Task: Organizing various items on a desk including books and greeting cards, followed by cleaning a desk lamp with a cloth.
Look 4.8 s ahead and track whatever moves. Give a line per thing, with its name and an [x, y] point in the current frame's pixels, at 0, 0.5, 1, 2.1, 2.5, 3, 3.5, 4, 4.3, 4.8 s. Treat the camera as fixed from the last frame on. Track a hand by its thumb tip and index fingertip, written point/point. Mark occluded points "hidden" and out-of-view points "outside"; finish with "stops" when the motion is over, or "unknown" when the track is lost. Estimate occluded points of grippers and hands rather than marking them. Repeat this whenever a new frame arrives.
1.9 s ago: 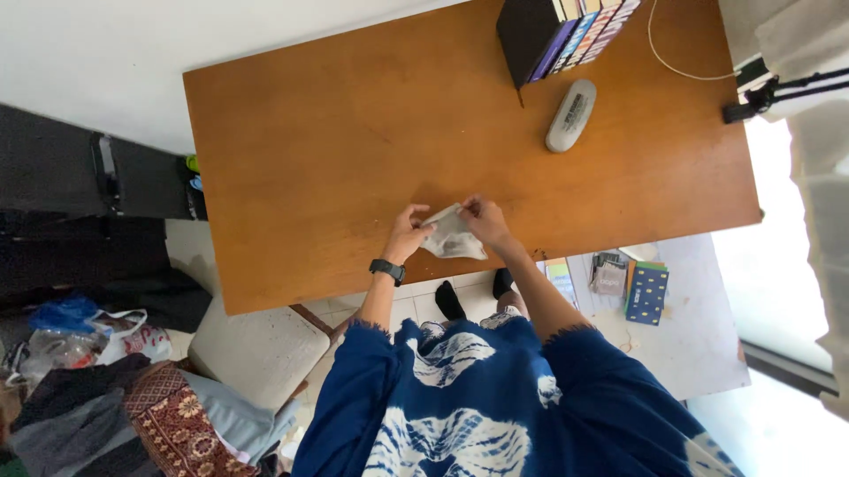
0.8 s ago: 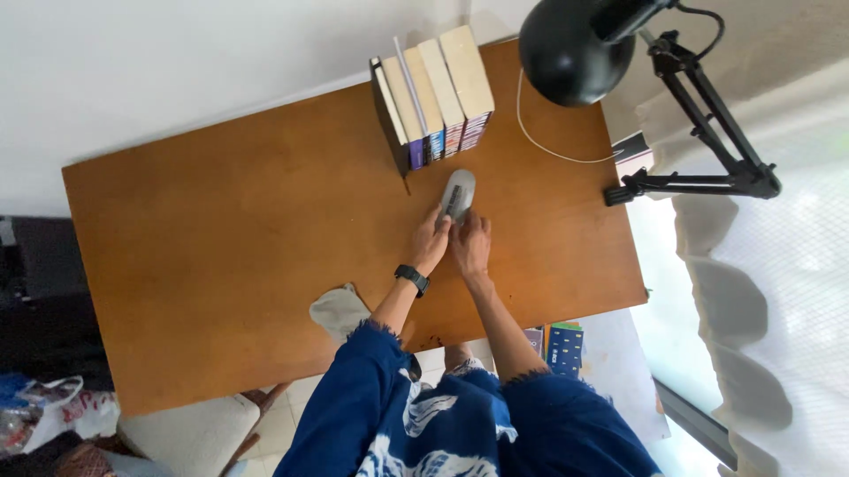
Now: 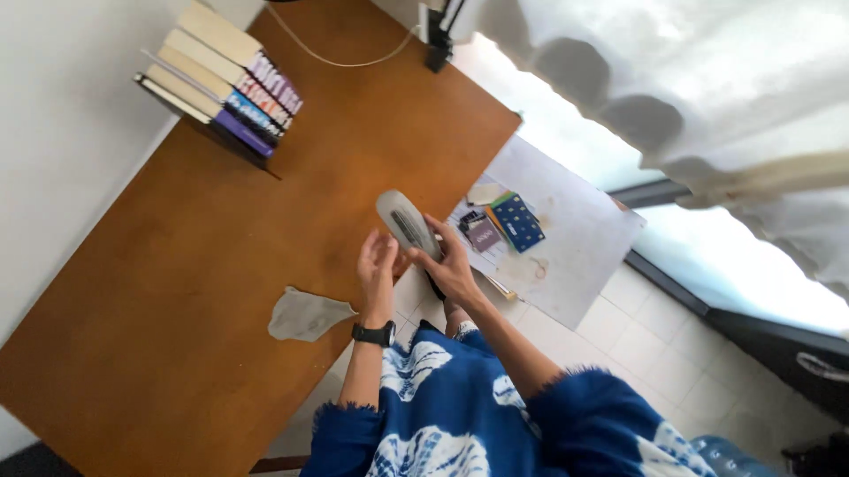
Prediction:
grey glasses case: [409, 227] [519, 275] [558, 196] [530, 163] [532, 177] stops
black notebook: [202, 122] [202, 122] [202, 122] [202, 122] [202, 122] [202, 122] [202, 122] [216, 125] [206, 124] [245, 193]
left hand: [389, 242]/[377, 225] [516, 277]/[494, 253] [533, 213]/[523, 205] [517, 207]/[509, 204] [504, 248]/[497, 242] [385, 310]/[387, 297] [273, 218]/[285, 216] [220, 118]/[221, 126] [212, 126]/[214, 131] [234, 204]/[230, 198]
right hand: [413, 249]/[426, 214] [513, 305]/[540, 267] [558, 213]/[574, 190] [535, 178]/[546, 155] [526, 222]/[526, 211] [419, 302]/[413, 292] [307, 238]/[288, 212] [252, 152]/[228, 120] [236, 152]/[222, 129] [253, 195]/[259, 185]

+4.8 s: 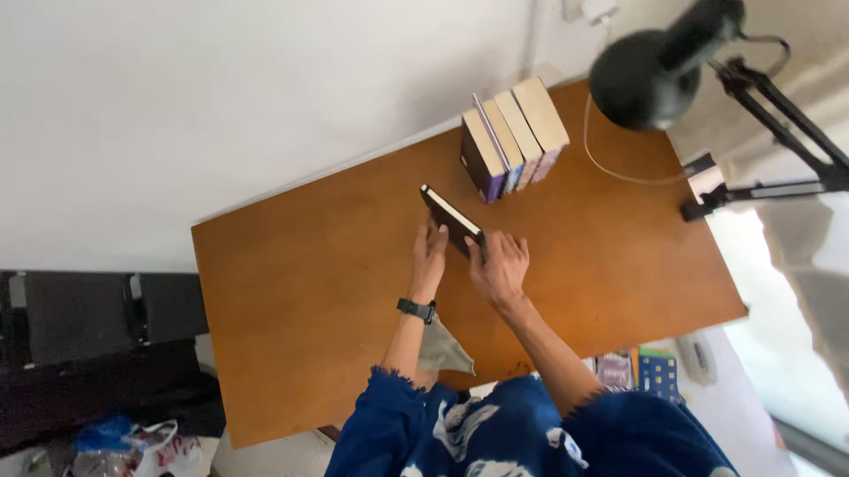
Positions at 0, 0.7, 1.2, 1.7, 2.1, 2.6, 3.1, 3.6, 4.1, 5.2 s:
black notebook: [452, 223] [546, 402] outside [690, 454] [676, 435] [690, 450] [683, 458] stops
purple paperback book: [483, 155] [483, 155] [483, 155] [483, 155] [483, 155] [483, 155] [483, 155] [483, 155] [476, 148] [460, 184]
left hand: [440, 227]/[436, 216] [528, 391]/[526, 390] [601, 453]/[597, 424] outside/[643, 470] outside/[646, 476] outside/[622, 476] [526, 427]/[528, 412] [465, 283]/[469, 274] [484, 164]/[472, 166] [442, 200]/[438, 189]
right hand: [471, 240]/[482, 236] [566, 457]/[576, 439] outside outside [660, 469]/[666, 471] outside [560, 450]/[560, 437] [500, 335]/[503, 309] [496, 216]/[499, 177] [469, 199]/[485, 197]

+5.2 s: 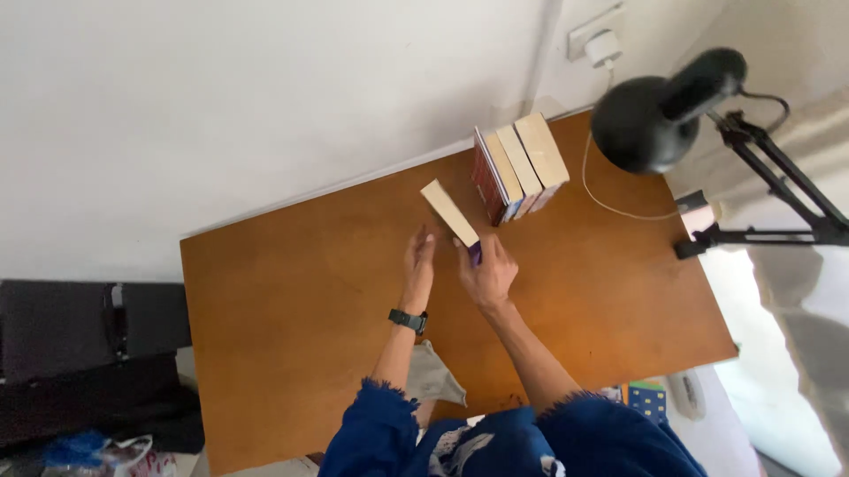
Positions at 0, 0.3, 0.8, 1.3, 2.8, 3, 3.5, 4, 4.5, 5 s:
purple paperback book: [451, 220] [477, 305] [534, 459] outside outside stops
left hand: [431, 238]/[429, 224] [439, 303]/[445, 292] [511, 461]/[510, 456] outside outside outside [462, 379]/[470, 365] [494, 223]/[486, 219] [493, 188]/[485, 189] [499, 198]/[492, 187]
right hand: [459, 241]/[475, 240] [509, 308]/[518, 309] outside outside outside outside [498, 433]/[502, 409] [513, 270]/[525, 234] [498, 221]/[505, 193] [496, 225]/[514, 210]

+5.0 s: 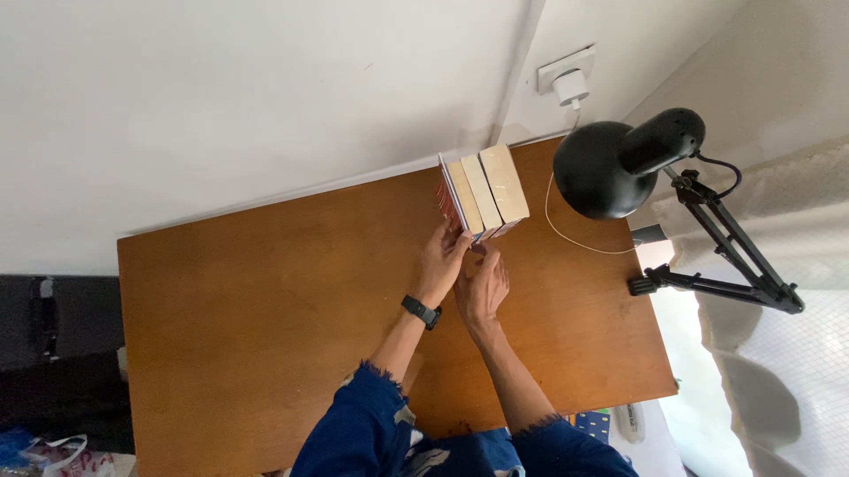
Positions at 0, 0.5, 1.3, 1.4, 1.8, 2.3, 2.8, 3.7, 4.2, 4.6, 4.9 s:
red plaid notebook: [452, 200] [456, 214] [470, 364] [478, 392] outside outside outside outside stops
left hand: [467, 233]/[462, 218] [465, 257]/[458, 240] [437, 350]/[441, 342] [443, 381]/[442, 380] outside/[477, 476] outside outside outside outside/[417, 462] [429, 382]/[436, 359] [446, 289]/[443, 265]
right hand: [463, 257]/[482, 245] [472, 264]/[477, 268] [504, 390]/[506, 389] [519, 420]/[522, 418] outside outside outside outside outside [464, 435]/[466, 415] [476, 342]/[477, 332]

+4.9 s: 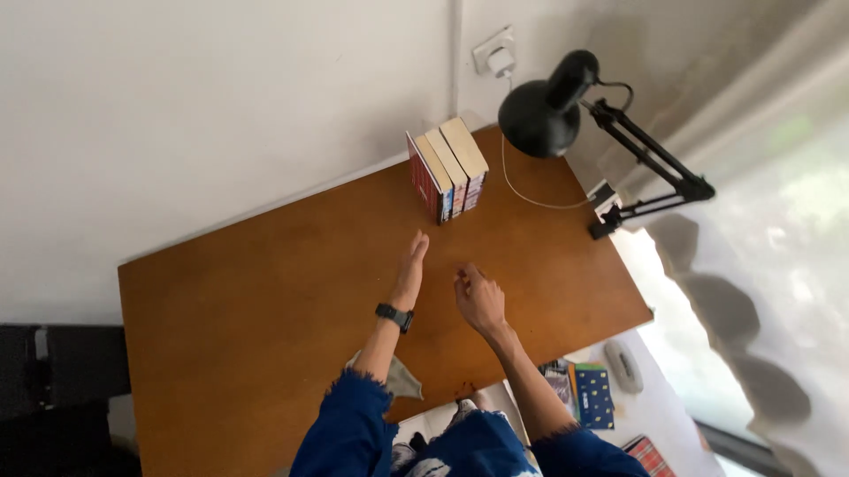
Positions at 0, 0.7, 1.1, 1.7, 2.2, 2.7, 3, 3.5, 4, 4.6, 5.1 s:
red plaid notebook: [424, 179] [418, 176] [428, 187] [420, 212] [452, 287] [493, 401] outside outside [637, 447] [632, 464] [632, 464]
left hand: [425, 239]/[420, 229] [414, 187]/[417, 181] [414, 199]/[419, 191] [418, 220]/[421, 213] [424, 275]/[426, 270] [472, 384]/[469, 383] [514, 458]/[516, 443] outside outside outside [457, 458]/[463, 447]
right hand: [458, 278]/[458, 270] [433, 208]/[442, 209] [441, 210]/[448, 215] [445, 230]/[446, 229] [483, 281]/[485, 284] [514, 468]/[518, 451] outside outside outside outside outside/[509, 475]

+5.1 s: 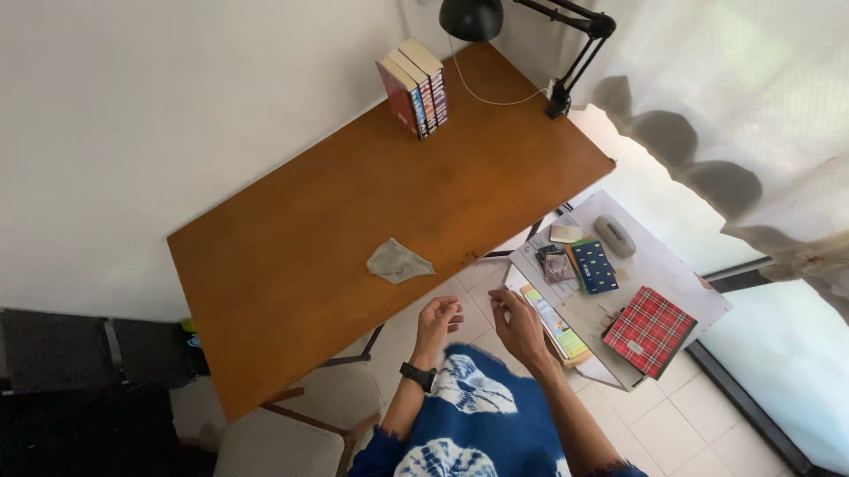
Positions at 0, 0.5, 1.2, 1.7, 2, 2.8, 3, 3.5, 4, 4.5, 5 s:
red plaid notebook: [399, 101] [399, 101] [399, 101] [385, 102] [386, 104] [416, 180] [415, 208] [497, 312] [611, 335] [629, 307] [631, 311]
left hand: [453, 306]/[459, 302] [399, 229]/[403, 226] [383, 119]/[386, 125] [380, 105]/[383, 111] [378, 108]/[382, 108] [395, 187]/[398, 187] [395, 212]/[400, 213] [472, 323]/[473, 309] [548, 348]/[546, 335] [596, 352]/[593, 343] [584, 346]/[583, 338]
right hand: [497, 305]/[495, 297] [441, 230]/[437, 221] [418, 133]/[418, 129] [404, 125]/[406, 120] [403, 122]/[408, 123] [435, 155]/[437, 159] [442, 213]/[448, 208] [513, 350]/[517, 346] [624, 375]/[625, 371] [643, 333]/[644, 332] [620, 347]/[630, 340]

